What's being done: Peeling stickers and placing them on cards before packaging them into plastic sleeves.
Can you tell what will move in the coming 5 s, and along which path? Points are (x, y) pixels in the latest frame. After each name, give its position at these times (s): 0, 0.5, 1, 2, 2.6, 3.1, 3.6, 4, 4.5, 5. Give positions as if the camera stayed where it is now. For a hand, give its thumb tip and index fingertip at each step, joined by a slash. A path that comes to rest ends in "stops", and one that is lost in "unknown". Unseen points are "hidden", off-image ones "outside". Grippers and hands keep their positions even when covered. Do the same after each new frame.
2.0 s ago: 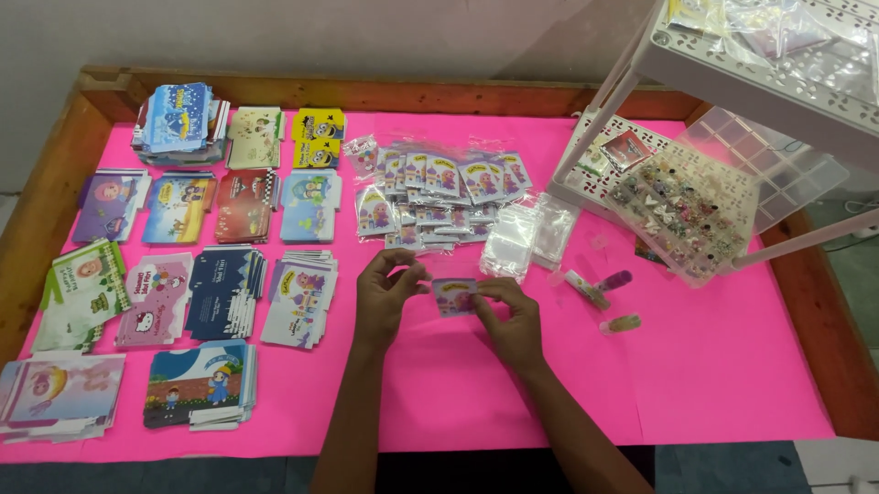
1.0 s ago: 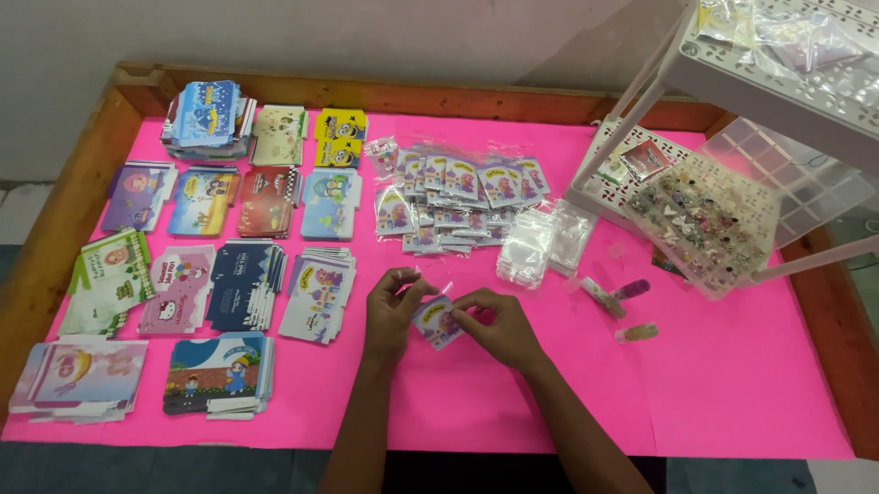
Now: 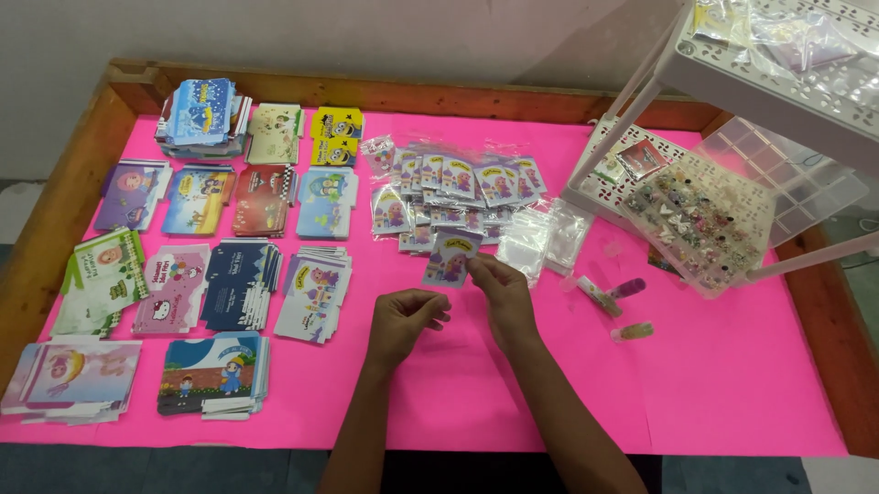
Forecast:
folded purple cartoon card: (450, 259) (454, 267) (453, 285) (441, 332) (440, 295) (483, 187) stops
clear plastic sleeve: (446, 318) (451, 318) (453, 320) (441, 326) (440, 293) (483, 182) stops
purple cartoon card with white back: (306, 299) (306, 299) (306, 299) (306, 299) (306, 299) (306, 299) (306, 299) (306, 299) (305, 285) (445, 278)
left hand: (446, 301)/(447, 299) (447, 297)/(449, 298) (454, 300)/(455, 303) (447, 299)/(452, 300) (422, 281)/(424, 269) (424, 280)/(430, 278) (442, 291)/(444, 292) (365, 279)/(356, 268) (326, 284)/(327, 281) (475, 314)/(471, 303)
right hand: (465, 262)/(458, 261) (468, 271)/(462, 272) (472, 267)/(475, 240) (452, 310)/(451, 303) (456, 296)/(458, 291) (500, 190)/(502, 186) (490, 229)/(491, 216) (455, 319)/(449, 306) (458, 317)/(453, 306) (480, 282)/(471, 281)

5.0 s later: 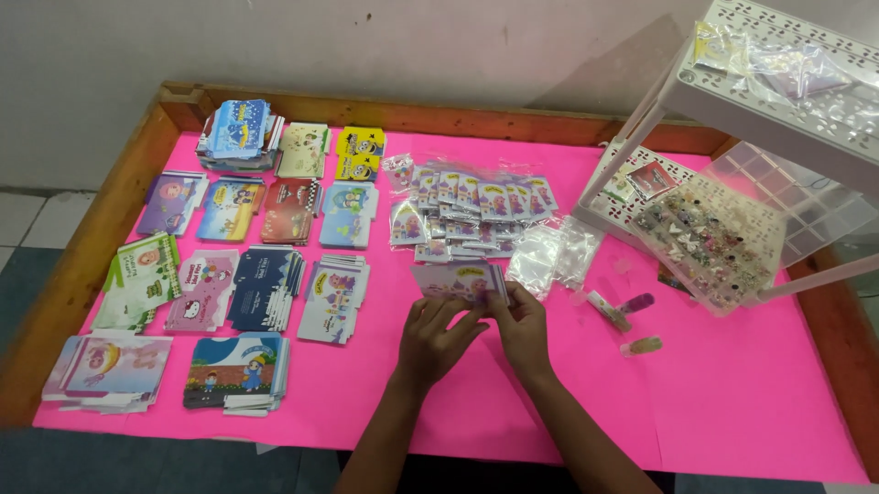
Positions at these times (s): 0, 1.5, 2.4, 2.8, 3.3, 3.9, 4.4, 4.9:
purple cartoon card with white back: (459, 284) (449, 314) (449, 313) (449, 313) (448, 315) (449, 313) (450, 319) (457, 317)
left hand: (487, 320)/(483, 309) (449, 353)/(449, 348) (450, 349)/(448, 349) (449, 351)/(448, 348) (446, 352)/(448, 347) (465, 348)/(449, 344) (431, 357)/(441, 343) (458, 354)/(455, 350)
right hand: (492, 289)/(484, 289) (466, 349)/(469, 343) (463, 349)/(468, 339) (463, 350)/(467, 338) (478, 348)/(472, 340) (482, 349)/(476, 343) (484, 347)/(477, 343) (490, 354)/(470, 336)

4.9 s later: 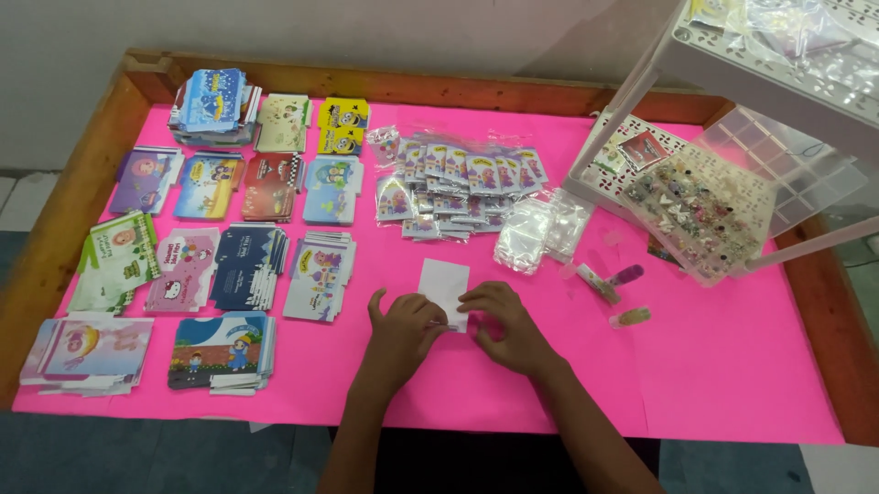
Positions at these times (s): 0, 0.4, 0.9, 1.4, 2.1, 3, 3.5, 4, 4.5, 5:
left hand: (444, 328)/(442, 324) (423, 330)/(424, 324) (434, 325)/(431, 323) (434, 321)/(425, 319) (429, 317)/(420, 313) (446, 316)/(420, 311) (427, 316)/(409, 291) (431, 319)/(428, 301) (425, 313)/(422, 302) (425, 315)/(422, 302)
right hand: (477, 327)/(456, 310) (456, 324)/(455, 325) stops

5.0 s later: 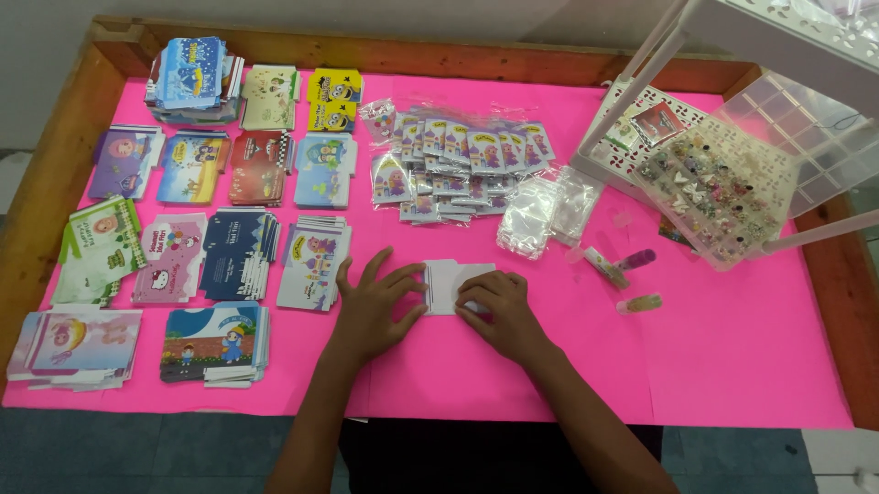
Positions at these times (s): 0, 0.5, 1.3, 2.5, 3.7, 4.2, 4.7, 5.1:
left hand: (426, 306)/(422, 293) (427, 299)/(428, 290) (421, 310)/(432, 288) (403, 308)/(407, 309) (425, 311)/(425, 278) (426, 308)/(424, 275) (427, 312)/(421, 274) (422, 296)/(420, 275)
right hand: (460, 310)/(459, 306) (463, 320)/(445, 321) (464, 322)/(438, 318) (464, 322)/(430, 316) (465, 324)/(429, 315) (463, 327)/(432, 320) (470, 330)/(439, 318) (463, 329)/(432, 314)

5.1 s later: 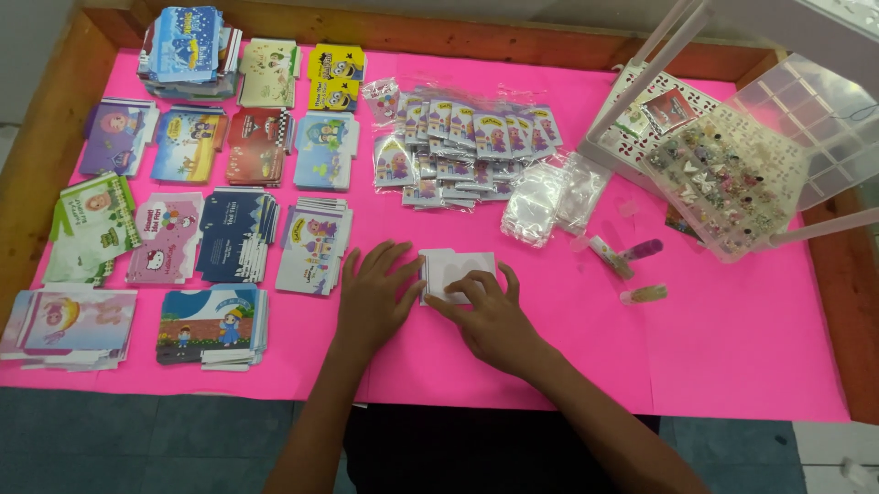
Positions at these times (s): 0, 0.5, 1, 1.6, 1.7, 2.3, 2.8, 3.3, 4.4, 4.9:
left hand: (424, 283)/(422, 262) (427, 291)/(423, 262) (427, 310)/(424, 263) (425, 300)/(425, 286) (426, 304)/(425, 287) (441, 299)/(431, 292) (439, 304)/(437, 293) (438, 305)/(438, 296) (440, 288)/(432, 282) (444, 287)/(431, 284)
right hand: (465, 316)/(435, 301) (463, 317)/(434, 302) (489, 308)/(467, 290) (474, 314)/(478, 283) (474, 311)/(475, 279) (469, 283)/(463, 271) (456, 300)/(452, 293) (451, 305)/(450, 295) (453, 306)/(449, 297) (469, 313)/(456, 284)

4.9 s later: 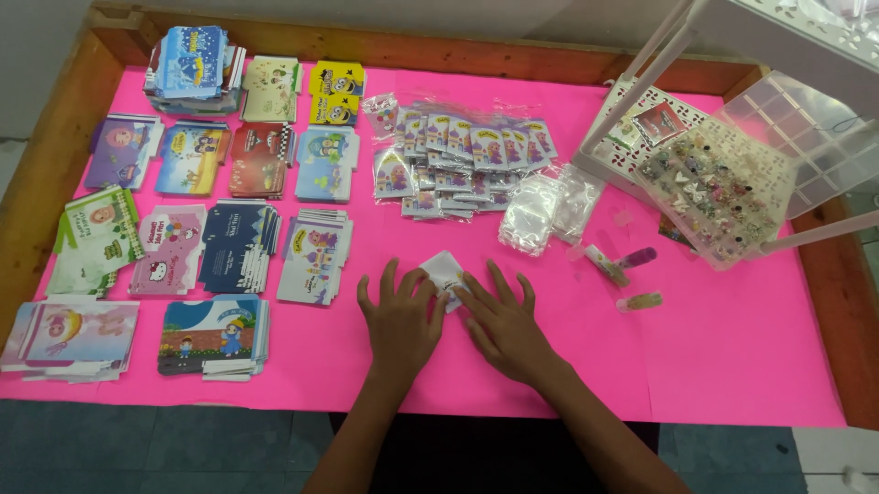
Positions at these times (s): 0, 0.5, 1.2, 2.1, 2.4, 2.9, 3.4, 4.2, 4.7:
purple cartoon card with white back: (445, 277) (447, 275) (448, 277) (447, 277) (447, 278) (448, 278) (453, 283) (458, 289) (458, 300)
left hand: (444, 295)/(431, 292) (448, 303)/(432, 292) (447, 288)/(462, 264) (425, 269)/(425, 237) (413, 265)/(420, 235) (420, 263)/(416, 233) (440, 284)/(453, 264) (445, 307)/(449, 272) (458, 319)/(446, 288)
right hand: (469, 321)/(456, 292) (460, 333)/(453, 292) (458, 331)/(450, 293) (458, 332)/(445, 300) (458, 333)/(443, 302) (458, 333)/(443, 303) (459, 332)/(444, 301) (479, 285)/(475, 274) (659, 299)/(708, 289)

